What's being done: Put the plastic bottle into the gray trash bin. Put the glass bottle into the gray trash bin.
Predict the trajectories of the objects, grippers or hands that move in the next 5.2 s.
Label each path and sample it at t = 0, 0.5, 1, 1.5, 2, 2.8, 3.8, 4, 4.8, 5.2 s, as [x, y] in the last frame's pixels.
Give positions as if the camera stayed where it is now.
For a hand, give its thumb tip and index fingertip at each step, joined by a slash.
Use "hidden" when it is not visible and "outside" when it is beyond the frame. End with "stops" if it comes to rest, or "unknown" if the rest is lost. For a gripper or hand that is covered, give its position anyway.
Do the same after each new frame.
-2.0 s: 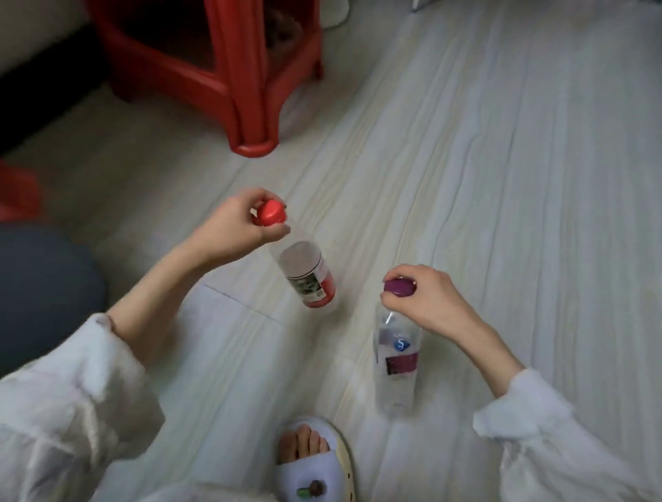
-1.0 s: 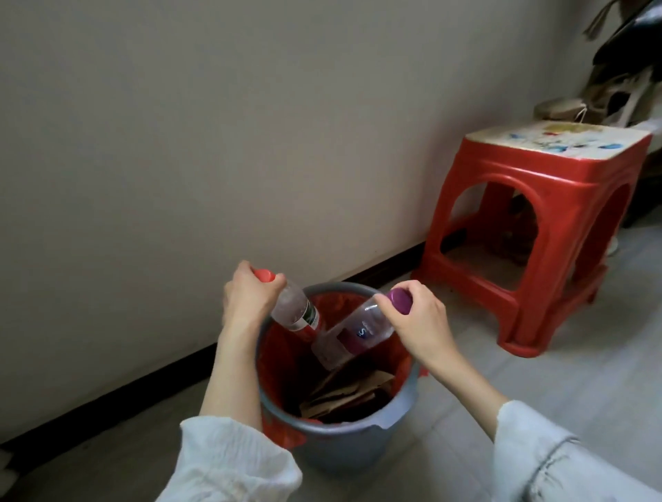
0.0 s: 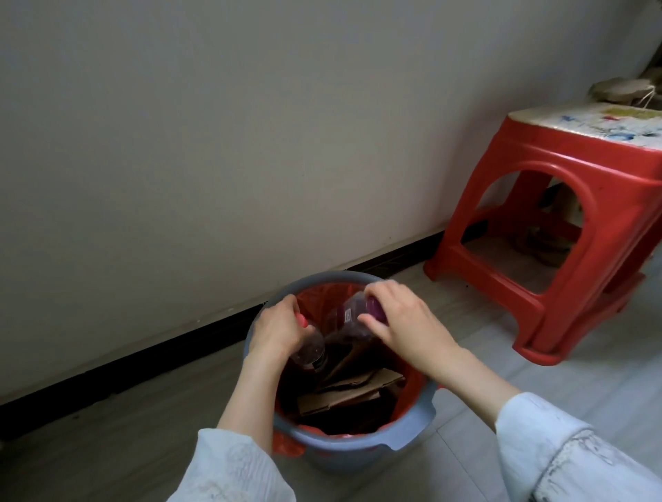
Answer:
small plastic bottle with red cap: [309, 347] [308, 359] [303, 358] [289, 366] stops
small plastic bottle with purple cap: [353, 316] [349, 336] [330, 348] stops
left hand: [308, 324]/[299, 320] [316, 339]/[313, 335] [301, 338]/[299, 331] [299, 355]/[289, 319] unknown
right hand: [358, 315]/[363, 293] [347, 331]/[339, 310] [347, 349]/[345, 333] [355, 367]/[333, 332] unknown

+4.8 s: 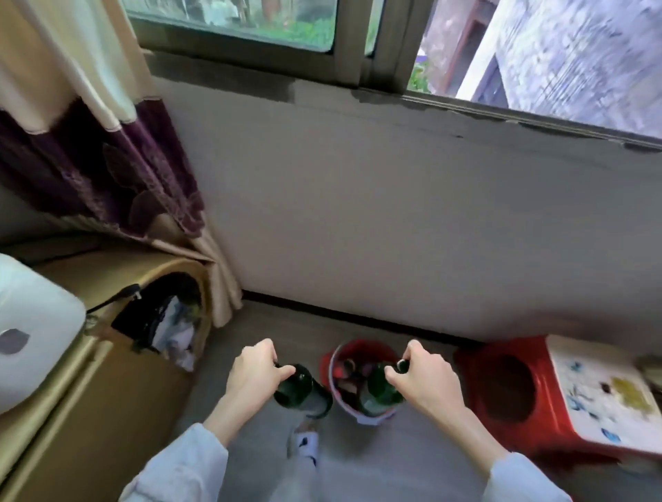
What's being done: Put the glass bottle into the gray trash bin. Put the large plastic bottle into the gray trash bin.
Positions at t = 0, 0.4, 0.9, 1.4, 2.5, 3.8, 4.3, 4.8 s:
dark green glass bottle with black label: [302, 391] [359, 357] [369, 384] [369, 381] [360, 388] [346, 387] stops
green glass bottle: [380, 389] [414, 359] [403, 365] [395, 356] [387, 383] [381, 400] stops
left hand: [295, 362]/[274, 362] [349, 354]/[343, 359] [361, 391]/[355, 394] [361, 380]/[360, 383] [348, 398]/[349, 400] [280, 366]/[283, 362] outside outside
right hand: [387, 360]/[407, 360] [429, 358]/[442, 363] [411, 367]/[419, 370] [399, 361]/[407, 361] [387, 411]/[396, 412] [355, 353]/[358, 365] [74, 375]/[92, 390] outside

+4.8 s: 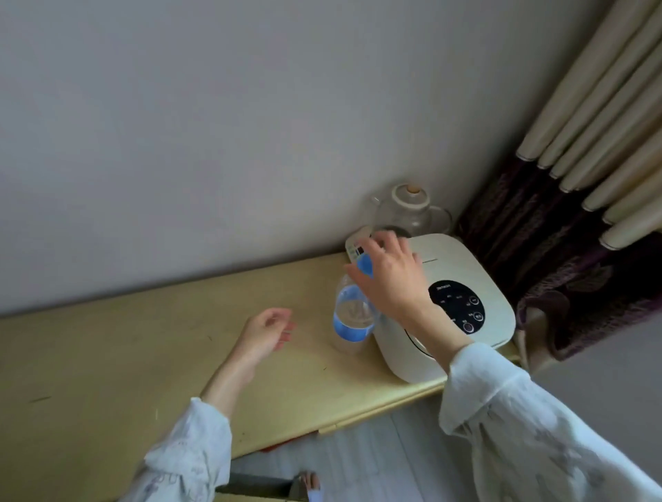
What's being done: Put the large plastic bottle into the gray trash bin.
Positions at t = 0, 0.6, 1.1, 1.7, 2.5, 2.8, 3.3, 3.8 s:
large plastic bottle with blue cap: [355, 308] [371, 371] outside outside outside stops
left hand: [284, 316]/[293, 312] [386, 401]/[369, 361] outside outside outside outside outside outside
right hand: [349, 262]/[359, 241] [390, 368]/[388, 340] outside outside outside outside outside outside

